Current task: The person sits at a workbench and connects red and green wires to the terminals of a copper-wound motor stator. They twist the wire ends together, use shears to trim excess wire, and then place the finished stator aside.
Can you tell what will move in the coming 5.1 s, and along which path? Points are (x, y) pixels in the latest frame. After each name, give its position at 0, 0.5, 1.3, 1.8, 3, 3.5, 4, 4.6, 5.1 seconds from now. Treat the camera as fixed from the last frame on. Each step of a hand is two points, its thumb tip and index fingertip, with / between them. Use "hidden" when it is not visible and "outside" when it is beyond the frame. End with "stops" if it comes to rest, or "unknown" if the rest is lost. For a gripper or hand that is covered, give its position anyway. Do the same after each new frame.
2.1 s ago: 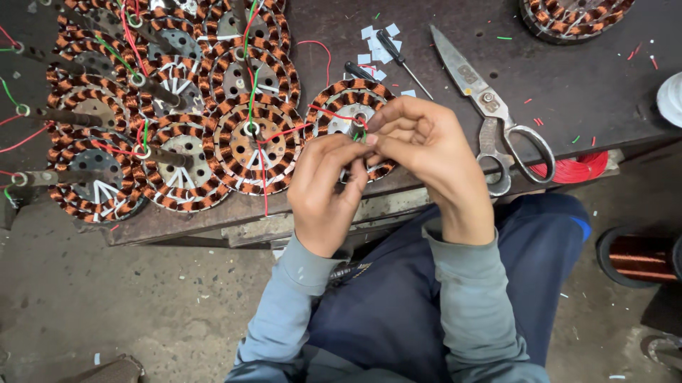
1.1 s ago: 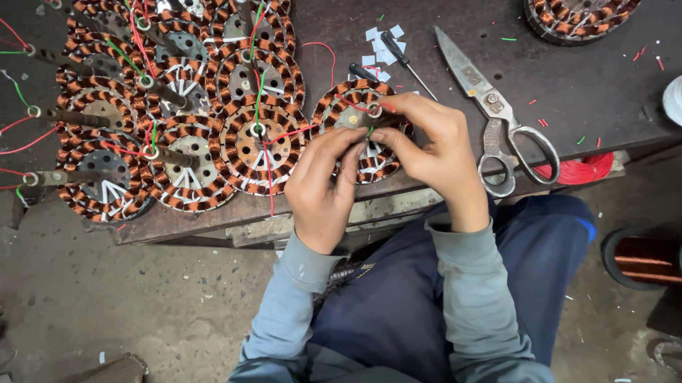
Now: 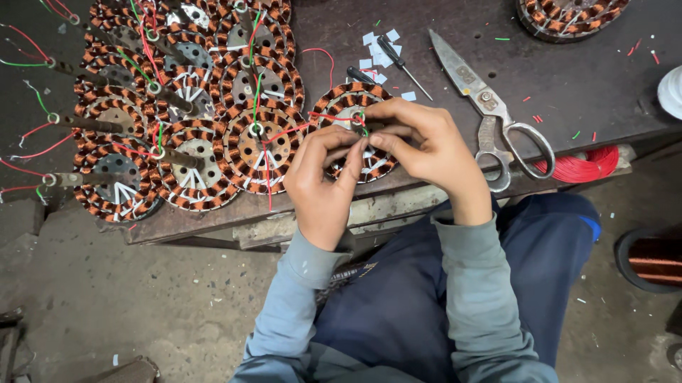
copper-wound stator with red and green leads: (355, 132) (356, 134) (361, 137) (360, 133) (365, 145) (364, 141) (365, 145) stops
large metal shears: (488, 102) (488, 102) (488, 102) (488, 102) (489, 113) (544, 69) (441, 119) (431, 135) (468, 112)
left hand: (361, 146)/(351, 138) (350, 143)/(344, 135) (367, 113)/(360, 103) (335, 98)/(340, 90) (378, 115)/(380, 95) (378, 107)/(377, 89) (368, 119)/(369, 97) (364, 125)/(358, 102) (366, 107)/(368, 90)
right hand: (374, 140)/(369, 113) (371, 136)/(369, 112) (369, 137)/(364, 104) (366, 134)/(368, 113) (487, 176)/(519, 159) (514, 126)/(528, 114) (432, 204)/(481, 137) (448, 175)/(474, 166) (437, 181)/(492, 135)

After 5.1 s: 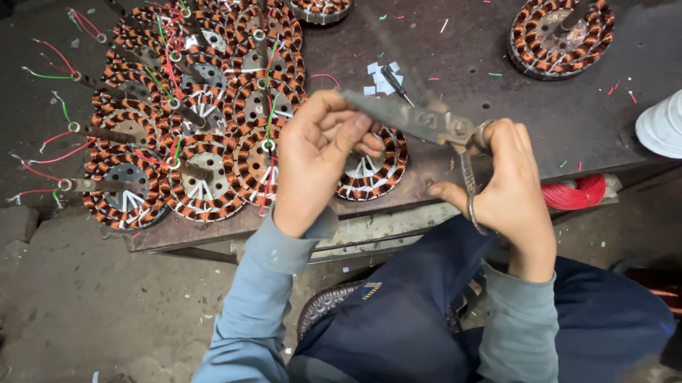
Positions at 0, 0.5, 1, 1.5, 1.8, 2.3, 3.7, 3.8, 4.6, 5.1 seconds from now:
copper-wound stator with red and green leads: (364, 157) (363, 156) (360, 155) (365, 157) (367, 157) (321, 20) stops
large metal shears: (456, 129) (433, 140) (426, 139) (500, 87) (497, 101) (500, 96) (500, 95) (500, 95) (500, 95) (476, 84)
copper-wound stator without leads: (561, 35) (561, 35) (561, 35) (561, 35) (561, 35) (561, 35) (561, 35) (561, 35) outside (398, 156)
left hand: (361, 116)/(364, 103) (374, 133)/(381, 121) (367, 133)/(373, 122) (377, 132)/(379, 118) (381, 130)/(382, 118) (389, 174)/(345, 112) (396, 20)/outside (490, 33)/outside outside (420, 140)/(417, 115)
right hand: (426, 191)/(477, 149) (407, 192)/(459, 158) (449, 174)/(469, 168) (468, 140)/(506, 144) (481, 149)/(521, 151) (500, 120)/(523, 110) (575, 80)/(572, 97) (629, 84)/(614, 106) (623, 78)/(605, 106) (467, 115)/(488, 96)

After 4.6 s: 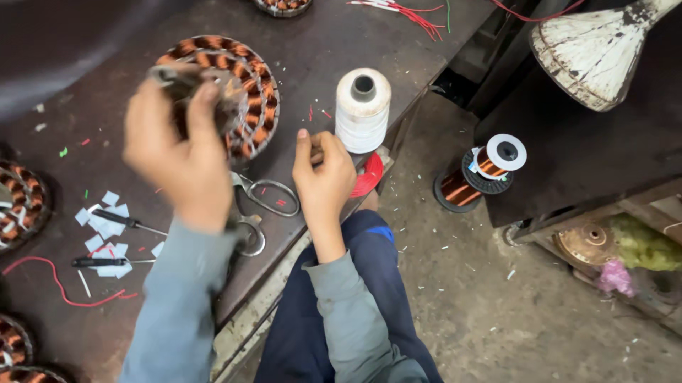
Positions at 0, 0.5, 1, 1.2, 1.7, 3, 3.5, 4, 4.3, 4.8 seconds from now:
large metal shears: (237, 183) (212, 189) (269, 164) (228, 152) stops
copper-wound stator without leads: (216, 98) (179, 310) (198, 326) (190, 323) (176, 312) (171, 256) (159, 268) (159, 268) (154, 269) (160, 269)
left hand: (207, 93)/(193, 86) (180, 294)/(158, 276) (200, 324)/(177, 298) (183, 313)/(159, 292) (154, 297)/(137, 279) (156, 237)/(133, 228) (208, 294)/(181, 274) (181, 297)/(172, 290) (145, 327)/(136, 317) (184, 312)/(167, 306)
right hand: (303, 134)/(310, 153) (214, 232)/(220, 205) (252, 197)/(256, 187) (218, 222)/(223, 212) (199, 359)/(169, 337) (190, 260)/(181, 249) (179, 243)/(173, 234) (202, 226)/(202, 219) (181, 243)/(175, 232) (162, 271)/(154, 263)

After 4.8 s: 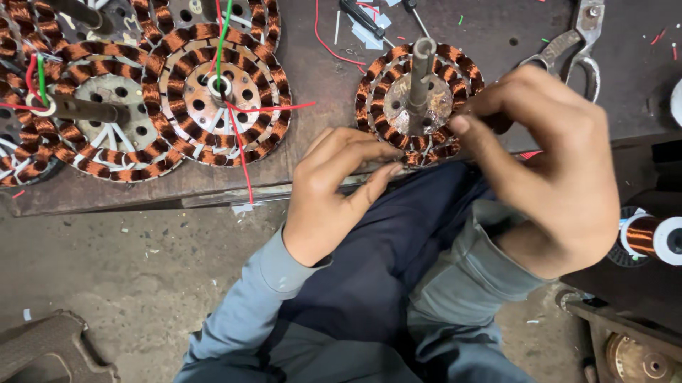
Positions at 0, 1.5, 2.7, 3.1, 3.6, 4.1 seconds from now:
left hand: (394, 169)/(389, 149) (357, 27)/outside (352, 2)/outside outside (368, 6)/outside (375, 14)/outside
right hand: (459, 129)/(466, 113) outside outside (519, 380)/outside (485, 307)/(485, 322) (500, 273)/(498, 287)

